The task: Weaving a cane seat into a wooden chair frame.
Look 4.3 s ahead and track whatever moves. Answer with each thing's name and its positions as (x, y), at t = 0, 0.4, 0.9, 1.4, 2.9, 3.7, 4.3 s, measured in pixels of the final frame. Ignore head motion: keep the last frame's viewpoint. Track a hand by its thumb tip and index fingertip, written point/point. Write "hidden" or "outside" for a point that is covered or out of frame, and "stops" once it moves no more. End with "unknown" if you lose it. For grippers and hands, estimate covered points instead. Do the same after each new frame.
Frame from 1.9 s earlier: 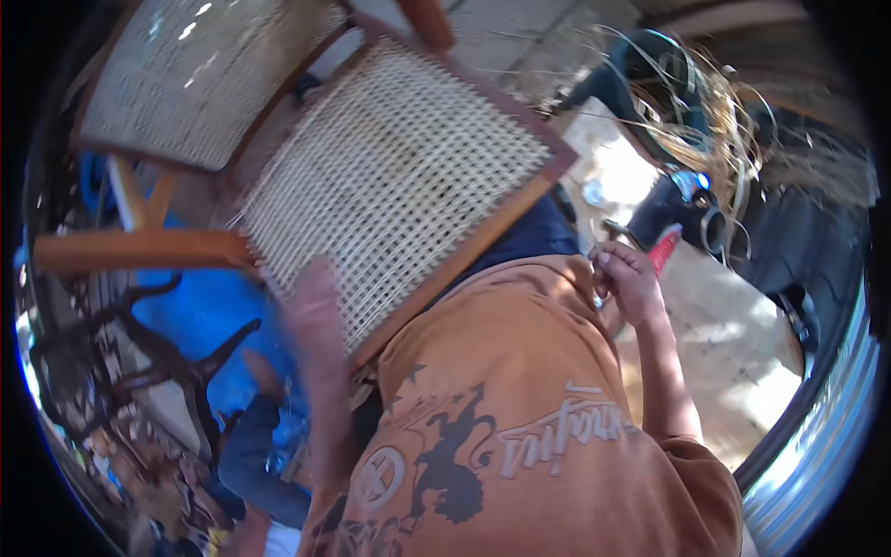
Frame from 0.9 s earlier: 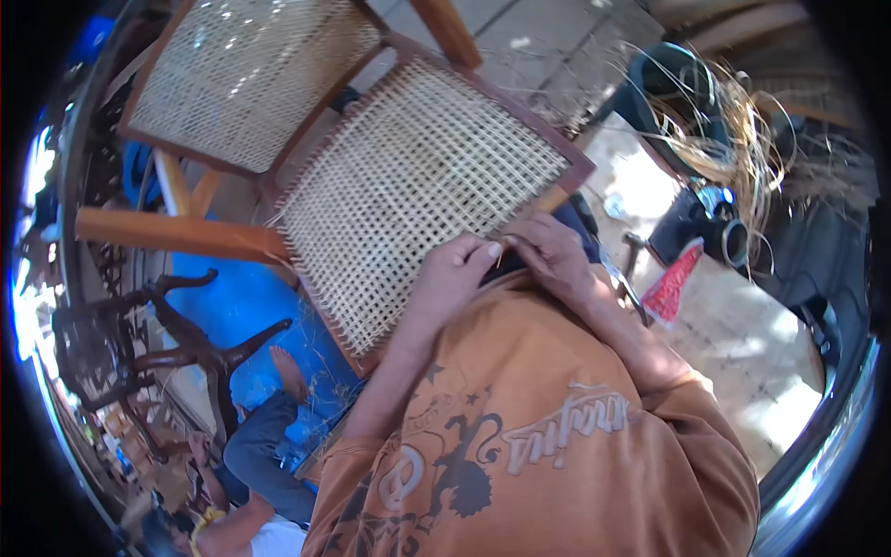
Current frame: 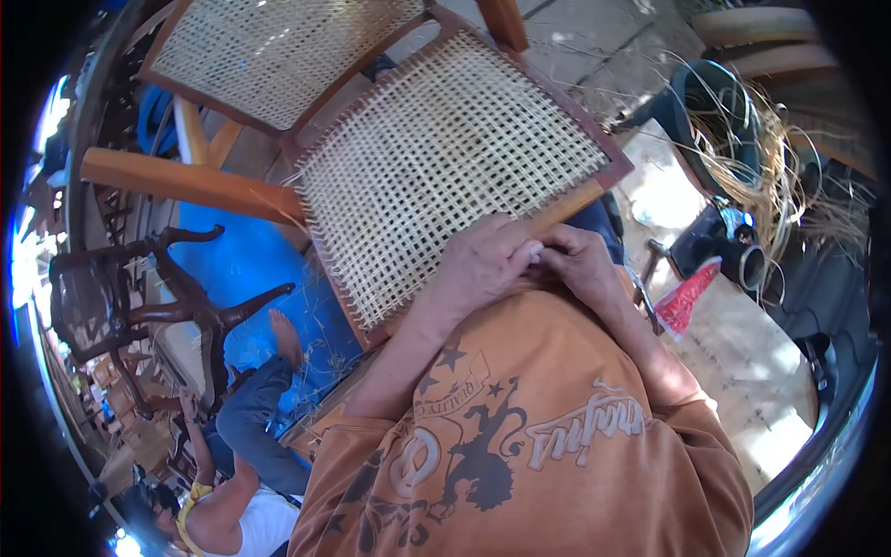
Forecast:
large metal scissors: (643, 299) (643, 299) (649, 302) (654, 304) (537, 201) (550, 204) (543, 207)
short cane peg: (537, 255) (541, 230) hidden hidden (525, 148) (540, 152) (535, 151)
left hand: (533, 247)/(521, 242) (533, 220)/(539, 225) (494, 218)/(502, 215) (522, 255)/(534, 235) (520, 161)/(520, 151) (538, 162)/(539, 161) (530, 156)/(531, 160)
right hand: (533, 253)/(531, 245) (539, 238)/(539, 236) (622, 239)/(624, 231) (665, 275)/(660, 270) (528, 218)/(530, 172) (549, 209)/(546, 191) (540, 214)/(542, 188)

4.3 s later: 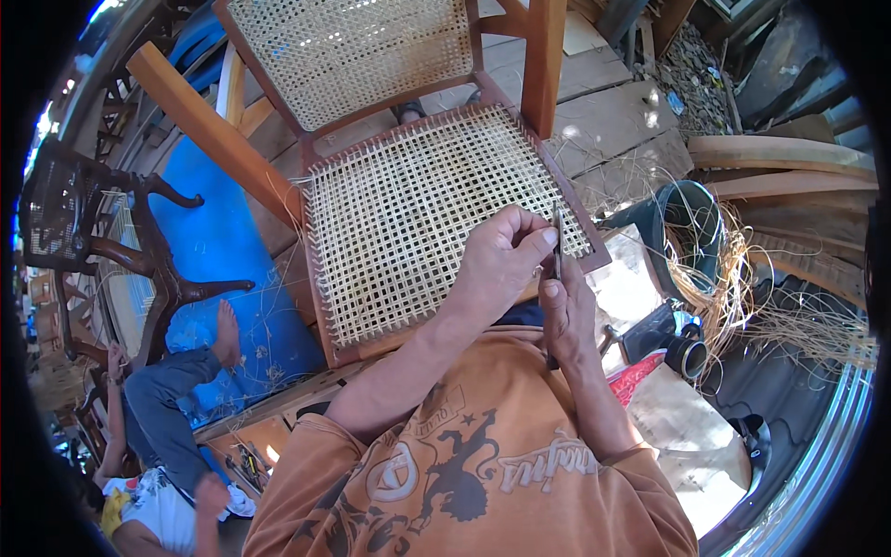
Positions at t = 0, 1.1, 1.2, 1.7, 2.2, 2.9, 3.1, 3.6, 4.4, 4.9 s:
large metal scissors: (557, 272) hidden hidden hidden hidden hidden hidden (583, 399) hidden hidden
dark-handled weaving tool: hidden hidden hidden hidden hidden hidden hidden (574, 300) (591, 302) (598, 234)
short cane peg: (553, 228) (503, 215) (482, 201) hidden hidden hidden hidden hidden hidden hidden
left hand: (548, 231)/(546, 234) (494, 219)/(497, 212) (471, 206)/(474, 200) (478, 224)/(477, 212) (477, 222)/(478, 215) (473, 214)/(477, 215) (462, 216)/(469, 213) (432, 199)/(435, 198) (450, 207)/(452, 202) (588, 264)/(579, 240)
right hand: (547, 278)/(542, 260) (511, 224)/(509, 219) (487, 205)/(484, 203) (527, 102)/(532, 101) (536, 106)/(542, 105) (518, 112)/(530, 110) (537, 98)/(541, 88) (638, 356)/(635, 353) (604, 340)/(605, 337) (621, 196)/(613, 188)

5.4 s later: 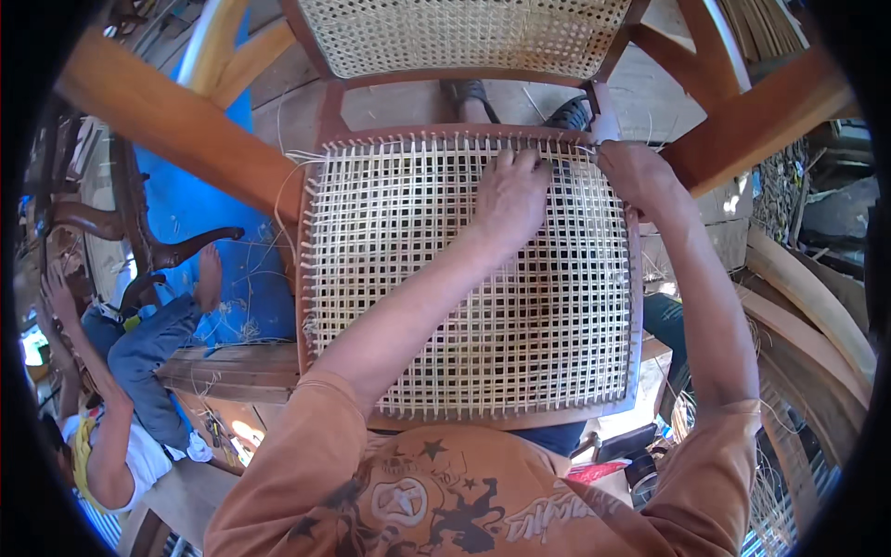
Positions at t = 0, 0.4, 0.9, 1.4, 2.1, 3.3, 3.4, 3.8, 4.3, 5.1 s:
dark-handled weaving tool: (590, 150) (574, 162) (581, 151) (577, 165) (604, 152) (552, 158) (559, 156) (558, 170) (607, 146) (508, 157)
left hand: (536, 186)/(545, 166) (533, 179)/(542, 158) (536, 170)/(547, 157) (550, 169)/(554, 163) (560, 188)/(573, 175) (502, 170)/(509, 161) (505, 169)/(512, 160) (524, 167)/(527, 158) (455, 180)/(461, 160) (456, 166)/(467, 157)
right hand: (601, 165)/(608, 161) (590, 168)/(597, 169) (587, 149)/(597, 155) (592, 167)/(599, 171) (614, 152)/(619, 160) (565, 157)/(569, 163) (570, 157)/(575, 162) (574, 168)/(584, 169) (611, 152)/(618, 146) (521, 149)/(523, 155)

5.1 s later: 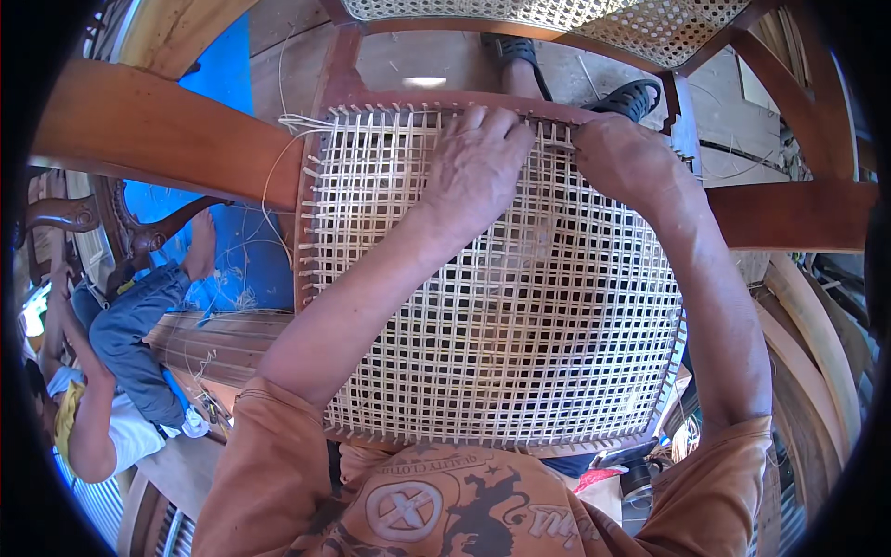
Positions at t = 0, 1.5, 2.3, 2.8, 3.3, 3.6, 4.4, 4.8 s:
dark-handled weaving tool: (568, 145) (534, 147) (521, 151) (532, 136) (500, 144) (563, 151) (477, 145) (462, 136)
left hand: (506, 151)/(521, 140) (450, 159)/(475, 136) (461, 145)/(478, 137) (446, 149)/(461, 134) (442, 153)/(461, 139) (491, 157)/(496, 143) (384, 160)/(408, 134) (389, 143)/(413, 127)
right hand: (592, 143)/(588, 148) (565, 157)/(569, 159) (552, 154)/(557, 162) (571, 140)/(577, 138) (536, 135)/(540, 132) (586, 154)/(593, 157) (501, 146)/(516, 147) (480, 127)/(495, 132)

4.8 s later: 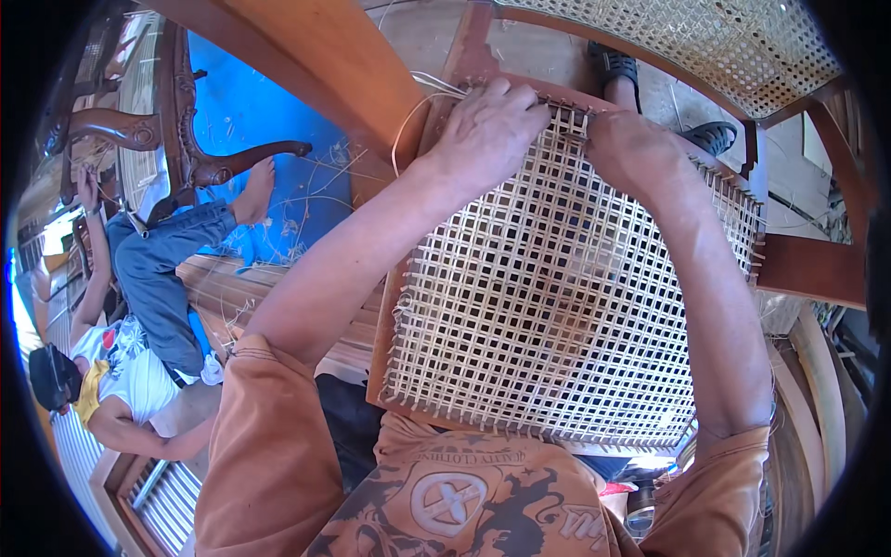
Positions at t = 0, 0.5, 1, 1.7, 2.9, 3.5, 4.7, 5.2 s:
dark-handled weaving tool: (579, 138) (571, 134) (583, 145) (515, 114) hidden (529, 116) (588, 143) (655, 340)
left hand: (513, 127)/(537, 118) (510, 125)/(532, 122) (532, 126)/(551, 123) (479, 102)/(490, 98) (457, 83)/(464, 82) (482, 107)/(498, 102) (561, 297)/(556, 222) (453, 125)/(450, 124)
right hand: (598, 134)/(608, 141) (595, 136)/(601, 138) (614, 151)/(622, 158) (537, 107)/(541, 104) (521, 107)/(527, 108) (560, 114)/(567, 118) (610, 153)/(607, 159) (647, 365)/(645, 358)

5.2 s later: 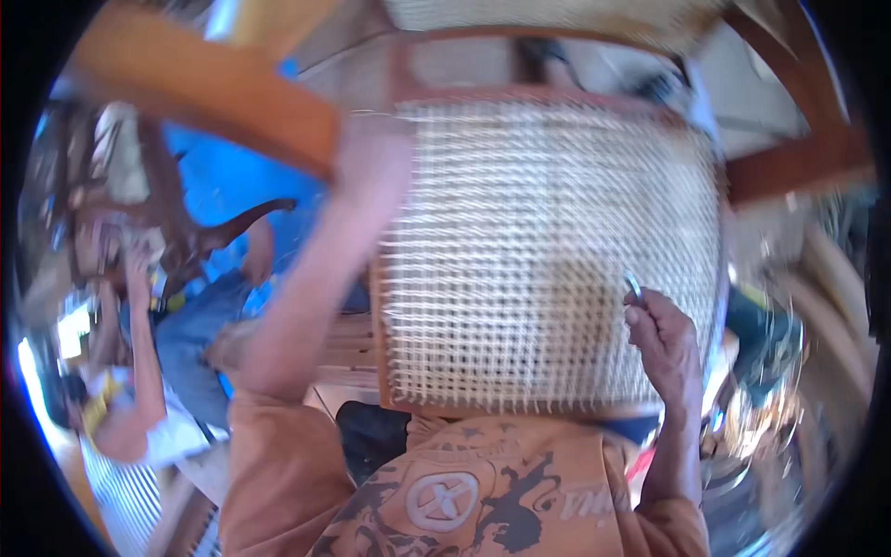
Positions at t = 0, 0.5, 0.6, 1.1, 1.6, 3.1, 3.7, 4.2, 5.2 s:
large metal scissors: hidden (608, 458) (603, 458) (617, 468) (636, 480) (428, 226) (657, 463) hidden hidden
long thin cane strand: hidden hidden hidden (357, 183) hidden (333, 166) (323, 197) (315, 222) (313, 208)
left hand: (400, 150)/(398, 150) (356, 105)/(340, 94) (360, 103)/(348, 91) (381, 110)/(372, 104) (392, 112)/(382, 104) (383, 120)/(372, 119) (383, 197)/(372, 198) (387, 211)/(384, 210) (388, 229)/(380, 224)
right hand: (631, 314)/(631, 309) (623, 455)/(620, 454) (618, 457)/(618, 454) (608, 456)/(609, 453) (672, 471)/(678, 455) (384, 137)/(389, 181) (666, 447)/(661, 434) (699, 393)/(709, 376) (414, 127)/(410, 122)

